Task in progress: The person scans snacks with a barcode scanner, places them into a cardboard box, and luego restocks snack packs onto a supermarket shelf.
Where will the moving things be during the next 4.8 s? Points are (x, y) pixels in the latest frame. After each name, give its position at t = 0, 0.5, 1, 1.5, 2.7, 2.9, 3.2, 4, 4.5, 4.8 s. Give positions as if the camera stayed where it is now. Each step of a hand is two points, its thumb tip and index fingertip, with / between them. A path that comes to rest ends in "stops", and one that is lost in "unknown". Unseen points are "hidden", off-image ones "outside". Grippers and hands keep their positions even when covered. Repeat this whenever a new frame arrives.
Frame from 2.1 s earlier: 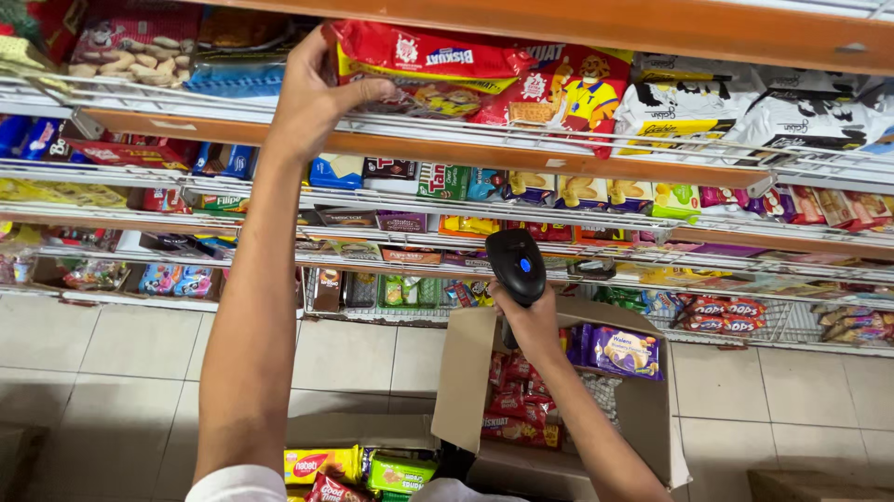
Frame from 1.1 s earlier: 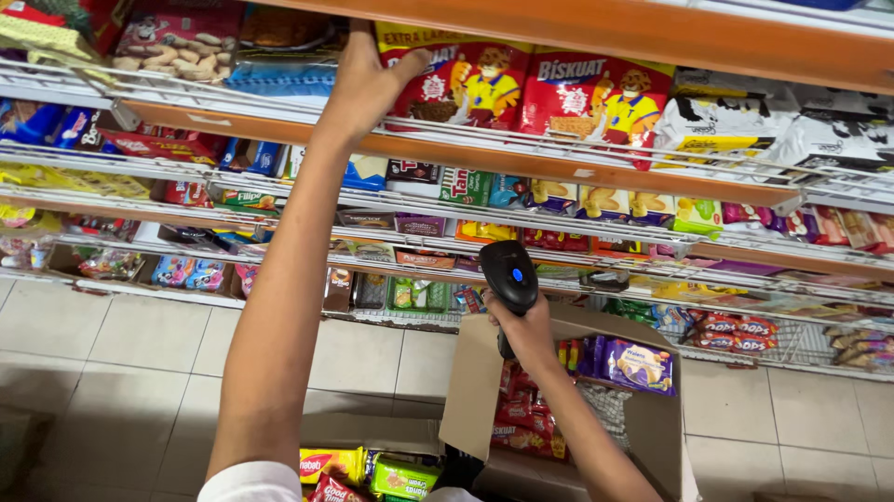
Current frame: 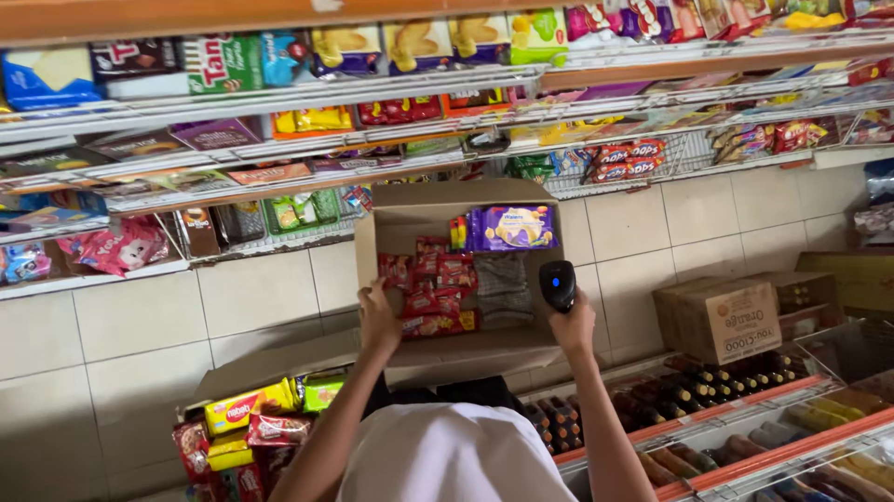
black barcode scanner: (557, 284) (551, 279) (570, 301) (551, 306) (521, 392) (542, 371) (560, 330) (606, 275) (579, 269) (556, 281)
purple Walens snack pack: (513, 227) (513, 227) (534, 225) (485, 290) (426, 341) (447, 360) (499, 356) (517, 302) (535, 291) (462, 301)
left hand: (389, 326)/(383, 277) (497, 264)/(500, 216) (516, 258)/(510, 213) (444, 289)/(462, 282) (410, 328)/(404, 299) (447, 348)/(411, 305) (475, 374)/(454, 308) (492, 323)/(474, 286) (508, 325)/(486, 285) (454, 313)/(449, 280)
right hand: (548, 302)/(562, 285) (543, 296)/(557, 281) (564, 318)/(570, 307) (554, 329)/(553, 307) (499, 412)/(501, 400) (519, 387)/(521, 376) (535, 335)/(535, 327) (593, 298)/(597, 301) (568, 288)/(567, 288) (546, 301)/(546, 302)

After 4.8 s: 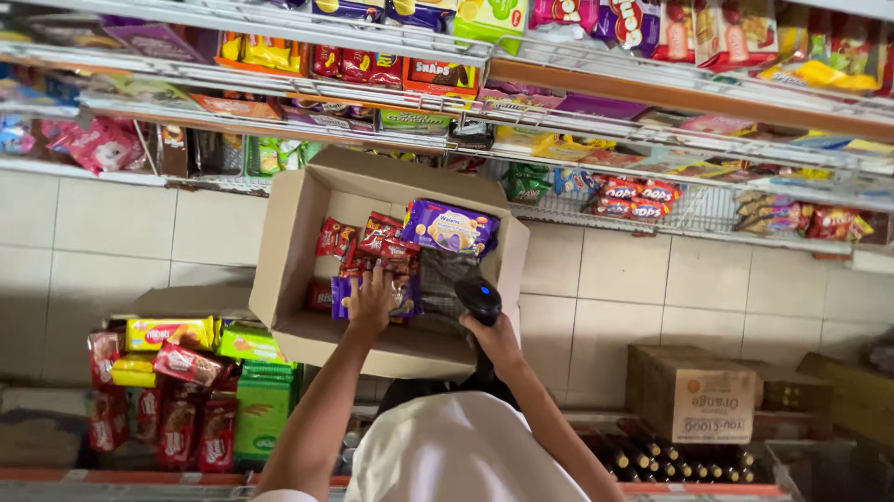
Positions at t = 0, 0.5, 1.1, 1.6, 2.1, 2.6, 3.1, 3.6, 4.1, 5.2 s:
black barcode scanner: (478, 300) (477, 313) (494, 315) (469, 314) (424, 361) (431, 337) (422, 229) (425, 244) stops
purple Walens snack pack: (377, 296) (361, 296) (361, 296) (361, 296) (361, 296) (361, 296) (361, 296) (361, 296) (368, 301) (350, 301)
purple Walens snack pack: (451, 227) (451, 227) (446, 231) (397, 293) (359, 283) (355, 276) (304, 287) (291, 304) (300, 303) (394, 310)
left hand: (383, 306)/(386, 271) (414, 270)/(425, 238) (438, 263)/(423, 216) (377, 303)/(402, 289) (341, 297)/(371, 271) (352, 293)/(363, 259) (328, 313)/(274, 276) (310, 337)/(260, 298) (321, 350)/(272, 288) (363, 325)/(325, 263)
right hand: (462, 318)/(463, 320) (462, 331)/(462, 334) (477, 331)/(477, 333) (456, 326)/(454, 323) (416, 381)/(427, 370) (426, 360)/(429, 353) (434, 253)/(439, 217) (419, 277)/(430, 246) (403, 320)/(386, 283) (427, 286)/(435, 249)

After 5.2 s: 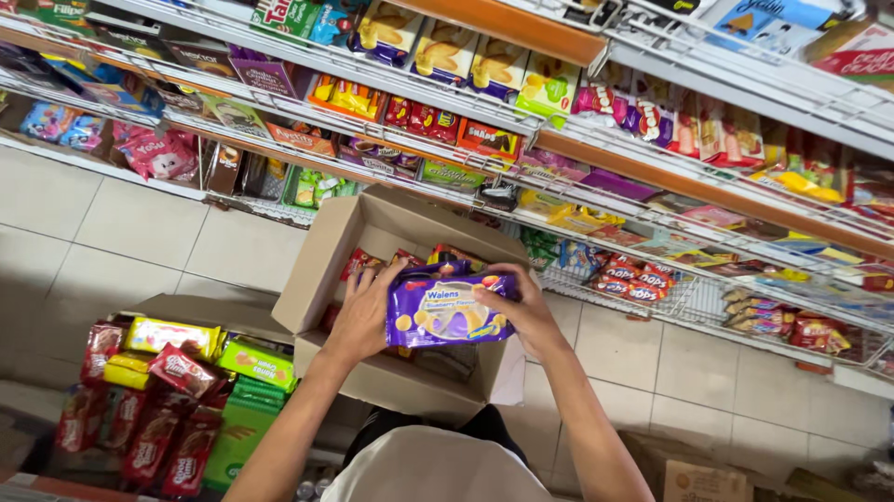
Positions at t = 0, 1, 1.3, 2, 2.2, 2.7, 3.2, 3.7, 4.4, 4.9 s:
purple Walens snack pack: (444, 273) (627, 359) (806, 401) outside outside outside outside outside outside outside
purple Walens snack pack: (451, 310) (586, 371) (710, 392) outside outside outside outside outside outside outside
left hand: (414, 325)/(401, 263) (556, 377)/(623, 339) (713, 404)/(805, 363) outside outside outside outside outside outside outside
right hand: (479, 298)/(487, 273) (598, 359)/(572, 345) (685, 373)/(658, 355) outside/(852, 315) outside outside outside outside outside outside

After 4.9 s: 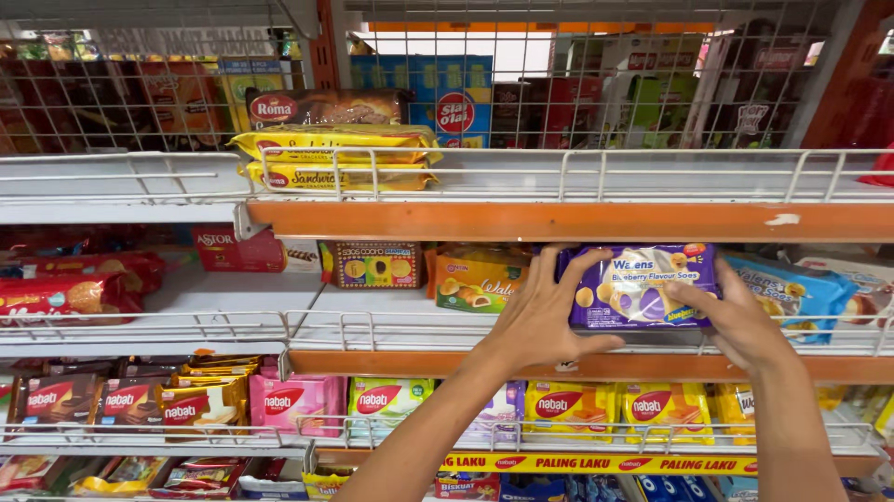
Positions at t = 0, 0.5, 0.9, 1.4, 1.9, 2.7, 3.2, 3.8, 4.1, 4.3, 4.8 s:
purple Walens snack pack: (622, 262) (625, 255) (626, 265) (619, 268) (636, 297) (613, 292) (598, 312) (608, 308) (608, 308) (608, 308) hidden
purple Walens snack pack: (644, 286) (649, 270) (655, 283) (644, 280) (646, 268) (706, 315) (691, 291) (630, 263) (602, 259) (618, 260) hidden
left hand: (612, 343)/(605, 253) (625, 311)/(607, 236) (635, 328)/(610, 251) (623, 323)/(594, 238) (622, 288)/(556, 224) (585, 312)/(577, 260) (572, 306)/(576, 270) (573, 260)/(557, 244) (553, 265)/(540, 250) (501, 304)/(494, 275) (200, 492)/(226, 456)
right hand: (674, 290)/(685, 250) (668, 272)/(679, 236) (681, 277)/(684, 251) (668, 277)/(672, 259) (675, 256)/(677, 270) (730, 270)/(735, 258) (747, 270)/(769, 280) (654, 275)/(680, 231) (632, 255)/(670, 225) (629, 297)/(657, 276) (253, 477)/(242, 454)

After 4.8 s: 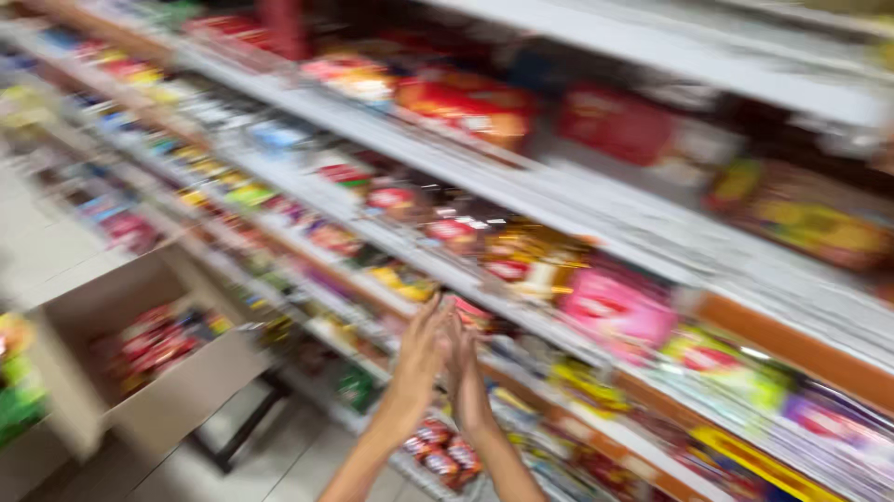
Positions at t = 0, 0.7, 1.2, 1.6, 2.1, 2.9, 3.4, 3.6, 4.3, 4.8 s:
black barcode scanner: hidden (247, 310) (247, 310) (247, 311) (243, 292) (254, 315) (150, 261) (126, 252) (161, 282) (218, 317)
brown Soes Choco snack pack: hidden (283, 325) (283, 325) (283, 325) (283, 325) (258, 313) (195, 304) (186, 298) (185, 298) (254, 349)
left hand: (420, 329)/(440, 305) (215, 361)/(238, 358) (241, 399)/(238, 381) (242, 394)/(245, 385) (254, 350)/(264, 323) (241, 321)/(250, 299) (171, 288)/(197, 297) (160, 282)/(188, 289) (159, 285)/(188, 279) (241, 353)/(255, 325)
right hand: (455, 339)/(446, 308) (215, 358)/(216, 345) (260, 358)/(263, 338) (260, 347)/(278, 326) (244, 331)/(261, 321) (251, 350)/(264, 348) (167, 295)/(177, 285) (147, 285)/(159, 276) (155, 309)/(164, 309) (211, 339)/(212, 342)

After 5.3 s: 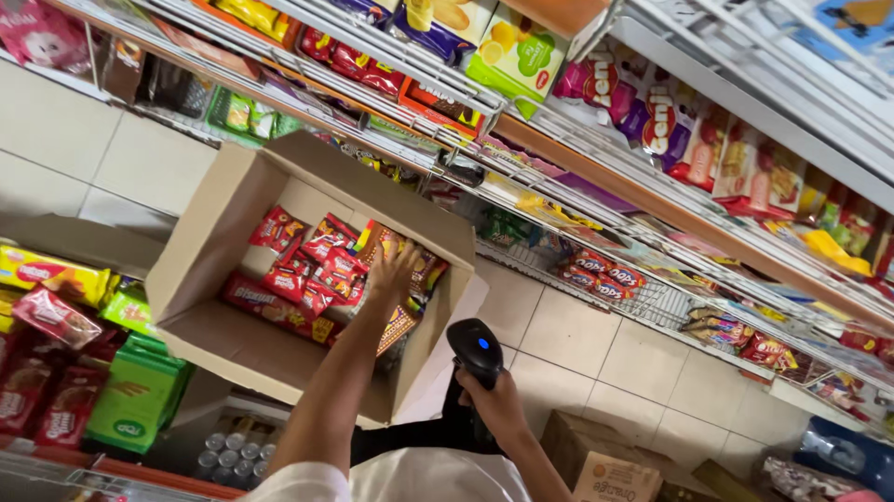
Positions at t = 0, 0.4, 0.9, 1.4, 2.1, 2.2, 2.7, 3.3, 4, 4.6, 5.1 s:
black barcode scanner: (475, 350) (473, 332) (475, 340) (355, 487) (376, 284) (376, 278) (377, 256) (376, 281) stops
brown Soes Choco snack pack: (393, 329) (393, 329) (393, 329) (393, 329) (393, 329) (393, 329) (393, 329) (391, 316) (414, 358) (485, 363) (645, 472)
brown Soes Choco snack pack: (405, 258) (402, 266) (353, 315) (271, 362) (241, 436) (256, 440) (261, 420) (270, 418) (244, 449) (418, 499) outside
left hand: (406, 281)/(415, 246) (400, 268)/(405, 241) (345, 314)/(345, 281) (265, 330)/(315, 304) (251, 404)/(256, 365) (263, 415)/(270, 380) (273, 408)/(280, 376) (286, 401)/(274, 384) (261, 401)/(270, 347) (413, 417)/(360, 329) outside/(710, 447)
right hand: (461, 376)/(462, 377) (461, 361)/(462, 360) (469, 347)/(467, 342) (370, 443)/(373, 432) (390, 296)/(398, 274) (390, 293)/(398, 268) (388, 279)/(403, 256) (378, 307)/(420, 294) (454, 362)/(389, 330) (468, 379)/(498, 328) (671, 484)/(671, 444)

